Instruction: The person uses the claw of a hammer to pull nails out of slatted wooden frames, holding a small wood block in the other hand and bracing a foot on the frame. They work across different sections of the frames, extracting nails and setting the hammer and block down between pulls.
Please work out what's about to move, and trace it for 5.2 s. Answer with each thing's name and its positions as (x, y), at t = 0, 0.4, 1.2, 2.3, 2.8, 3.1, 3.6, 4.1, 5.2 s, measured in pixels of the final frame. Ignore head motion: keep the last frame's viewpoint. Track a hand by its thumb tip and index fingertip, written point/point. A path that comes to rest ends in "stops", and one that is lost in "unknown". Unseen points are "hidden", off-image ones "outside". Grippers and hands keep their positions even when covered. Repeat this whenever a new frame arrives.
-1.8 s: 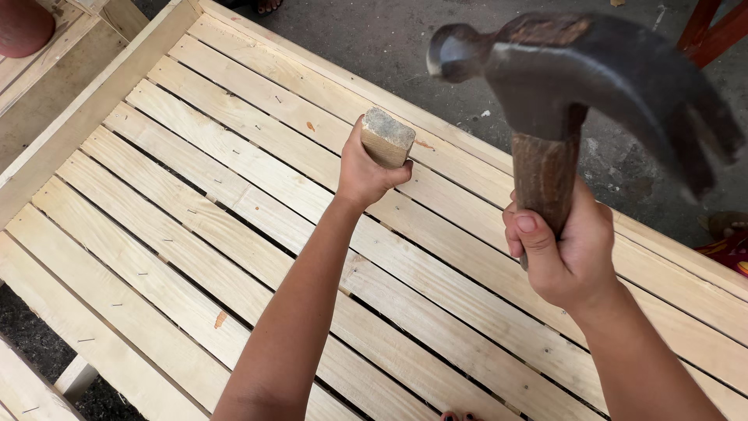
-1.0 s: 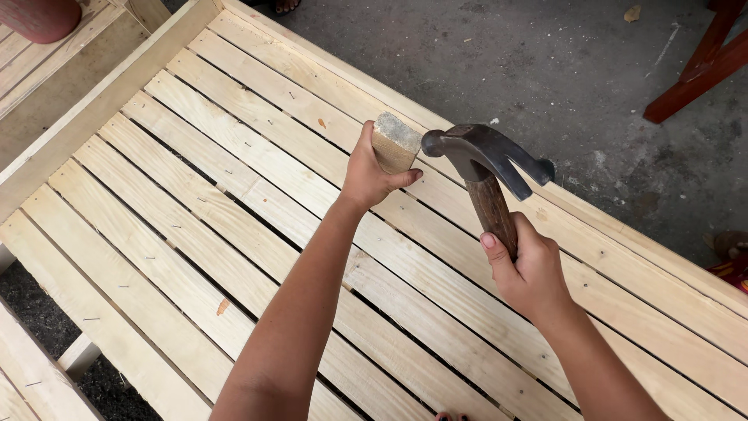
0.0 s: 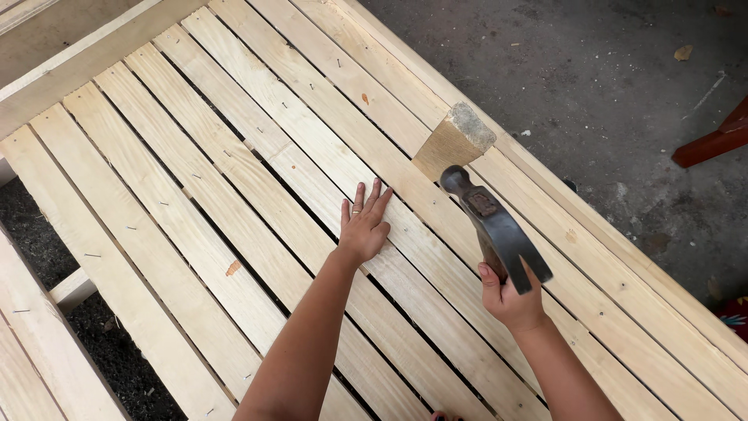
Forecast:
claw hammer with wooden handle: (489, 234) (522, 230) (476, 218) (492, 244) (496, 239) (494, 249) (495, 247) (541, 255) (504, 239)
wedge-shaped wood block: (453, 143) (453, 143) (453, 143) (411, 103) (376, 163) (335, 162) (377, 191) (399, 190) (383, 207)
left hand: (381, 228)/(389, 189) (383, 229)/(390, 189) (385, 196)/(382, 163) (430, 143)/(421, 102) (391, 194)/(382, 159) (364, 193)/(355, 172) (397, 218)/(382, 184) (415, 219)/(398, 184) (402, 233)/(386, 198)
right hand: (482, 260)/(491, 247) (510, 271)/(515, 258) (480, 251)/(497, 266) (493, 259)/(483, 280) (493, 256)/(489, 275) (492, 266)/(488, 285) (479, 267)/(483, 278) (524, 309)/(527, 286) (495, 278)/(486, 278)

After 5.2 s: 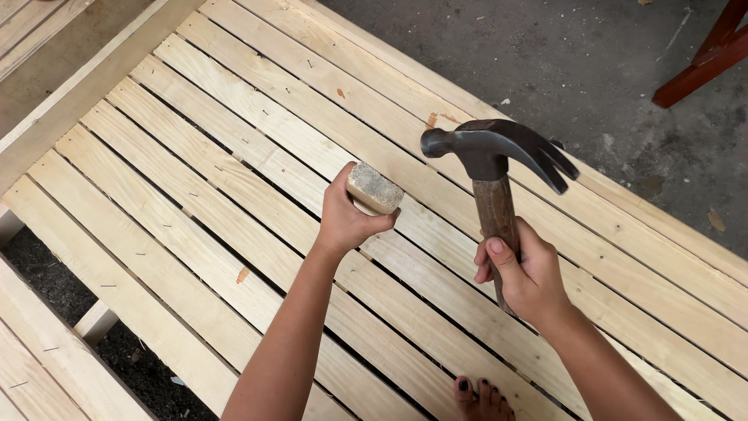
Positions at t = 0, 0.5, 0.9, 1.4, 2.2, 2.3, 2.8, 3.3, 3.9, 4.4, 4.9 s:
claw hammer with wooden handle: (493, 199) (464, 232) (478, 230) (472, 208) (434, 218) (444, 223) (543, 205) (490, 205) (508, 212) (510, 210) (425, 247)
wedge-shaped wood block: (374, 191) (360, 200) (359, 201) (362, 198) (365, 193) (365, 190) (392, 174) (401, 171) (402, 171) (403, 176) (409, 174)
left hand: (397, 213)/(376, 183) (390, 219)/(365, 194) (388, 220)/(364, 196) (390, 220)/(365, 193) (393, 216)/(370, 191) (392, 216)/(371, 190) (410, 204)/(391, 168) (415, 207)/(394, 168) (410, 219)/(386, 162) (374, 190)/(373, 179) (372, 185)/(374, 177)
right hand: (490, 237)/(483, 240) (453, 258)/(469, 257) (466, 266)/(474, 260) (464, 240)/(470, 240) (440, 246)/(455, 254) (442, 245)/(455, 259) (505, 252)/(504, 251) (499, 243)/(502, 254) (513, 247)/(503, 258) (512, 251)/(513, 264) (435, 273)/(455, 275)

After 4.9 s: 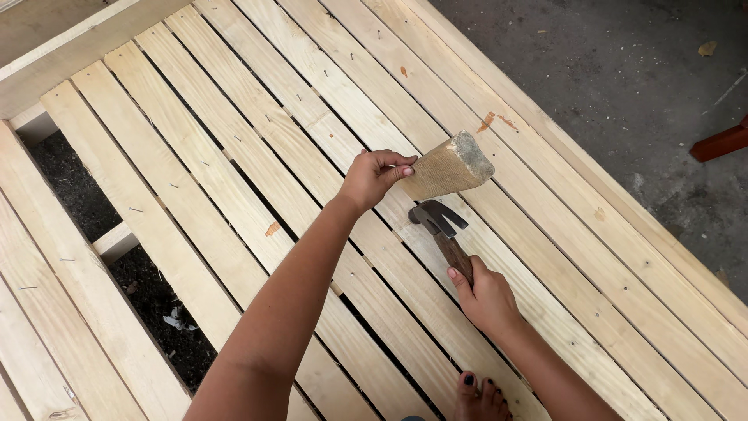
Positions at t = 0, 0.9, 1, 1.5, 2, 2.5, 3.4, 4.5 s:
claw hammer with wooden handle: (448, 243) (478, 254) (456, 250) (454, 243) (494, 244) (464, 169) (459, 160) (395, 80)
wedge-shaped wood block: (446, 168) (454, 168) (453, 167) (454, 170) (455, 161) (455, 194) (283, 165) (354, 185)
left hand: (413, 170)/(415, 163) (420, 172)/(420, 164) (420, 170)/(421, 162) (418, 174)/(420, 163) (462, 195)/(445, 156) (469, 213)/(446, 173) (328, 191)/(291, 147) (390, 222)/(341, 171)
right hand: (453, 270)/(470, 276) (462, 273)/(473, 278) (460, 274)/(479, 275) (461, 270)/(478, 272) (481, 264)/(484, 271) (458, 202)/(458, 205) (448, 183)/(453, 185) (409, 126)/(431, 121)

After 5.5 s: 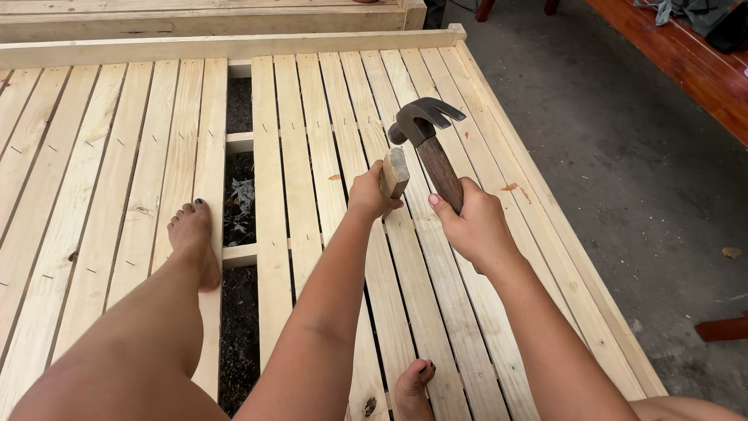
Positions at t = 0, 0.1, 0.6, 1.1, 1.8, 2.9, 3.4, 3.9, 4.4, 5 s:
claw hammer with wooden handle: (435, 158) (445, 158) (444, 185) (460, 220) (421, 242) (439, 230) (422, 243) (417, 239) (419, 249) (425, 248)
wedge-shaped wood block: (394, 174) (392, 176) (398, 175) (397, 173) (393, 178) (396, 176) (394, 176) (402, 171) (391, 175) (397, 198)
left hand: (408, 207)/(392, 163) (407, 210)/(392, 163) (409, 210)/(395, 161) (409, 210)/(396, 159) (402, 217)/(383, 169) (406, 213)/(389, 167) (407, 212)/(388, 166) (405, 210)/(392, 170) (402, 211)/(387, 170) (405, 224)/(393, 187)
right hand: (433, 202)/(448, 210) (434, 194)/(446, 199) (430, 206)/(440, 217) (443, 236)/(448, 250) (417, 256)/(427, 261) (431, 251)/(438, 264) (414, 259)/(425, 269) (412, 256)/(420, 268) (411, 263)/(421, 273) (415, 261)/(419, 273)

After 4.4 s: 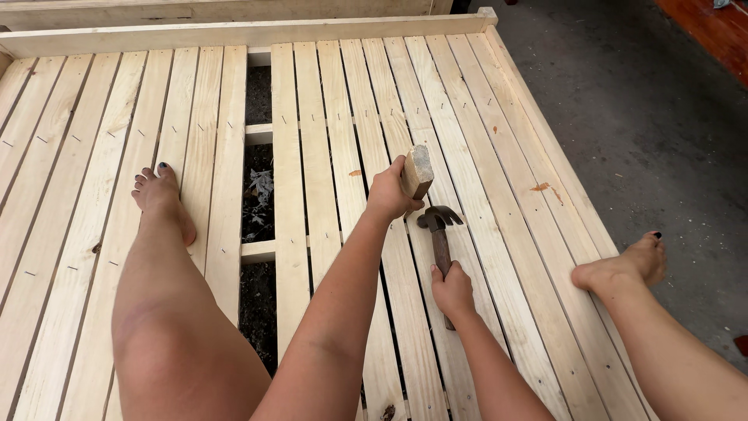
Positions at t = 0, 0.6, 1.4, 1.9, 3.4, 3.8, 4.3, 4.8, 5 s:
claw hammer with wooden handle: (441, 248) (447, 248) (449, 254) (515, 193) (481, 207) (484, 208) (429, 232) (417, 244) (433, 212)
wedge-shaped wood block: (416, 173) (422, 199) (423, 170) (421, 170) (418, 179) stops
left hand: (425, 210)/(410, 165) (428, 223)/(417, 184) (428, 207)/(417, 165) (428, 206)/(416, 168) (371, 250)/(351, 224) (429, 282)/(411, 251) (427, 286)/(411, 254) stops
right hand: (432, 262)/(442, 273) (436, 261)/(440, 273) (437, 265)/(439, 278) (478, 224)/(488, 229) (470, 228)/(476, 245) (476, 227)/(479, 246) (424, 256)/(432, 258) (418, 263)/(435, 269) (438, 247)/(447, 251)

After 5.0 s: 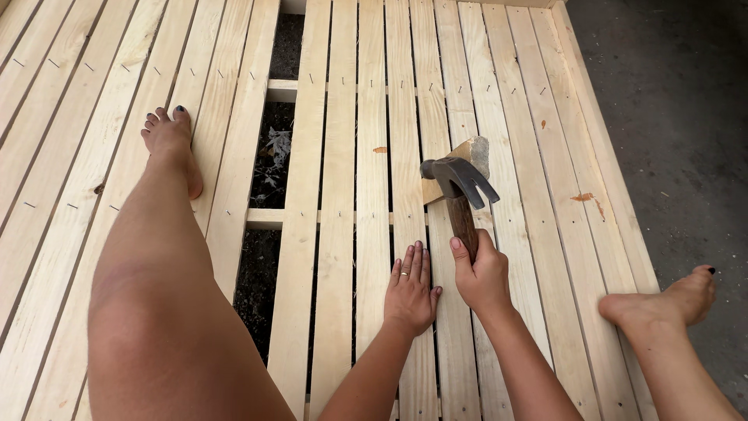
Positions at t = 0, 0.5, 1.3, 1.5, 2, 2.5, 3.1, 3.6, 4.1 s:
claw hammer with wooden handle: (458, 206) (468, 202) (433, 236) (430, 243) (419, 271) (416, 262) (423, 274) stops
wedge-shaped wood block: (464, 161) (464, 161) (464, 161) (464, 161) (453, 230) (460, 211) (369, 211) (334, 241) (346, 216)
left hand: (440, 285)/(424, 250) (421, 277)/(398, 246) (400, 271)/(386, 226) (493, 265)/(507, 221) (480, 267)/(480, 222) (470, 253)/(434, 190) (374, 179)/(375, 168) (342, 203)/(360, 216) (353, 175)/(371, 191)
right hand: (456, 244)/(466, 250) (459, 240)/(467, 249) (426, 253)/(439, 252) (420, 248)/(443, 224) (630, 255)/(664, 286) (626, 259)/(658, 286) (422, 272)/(410, 293) (426, 269)/(414, 291) (416, 273)/(409, 293)

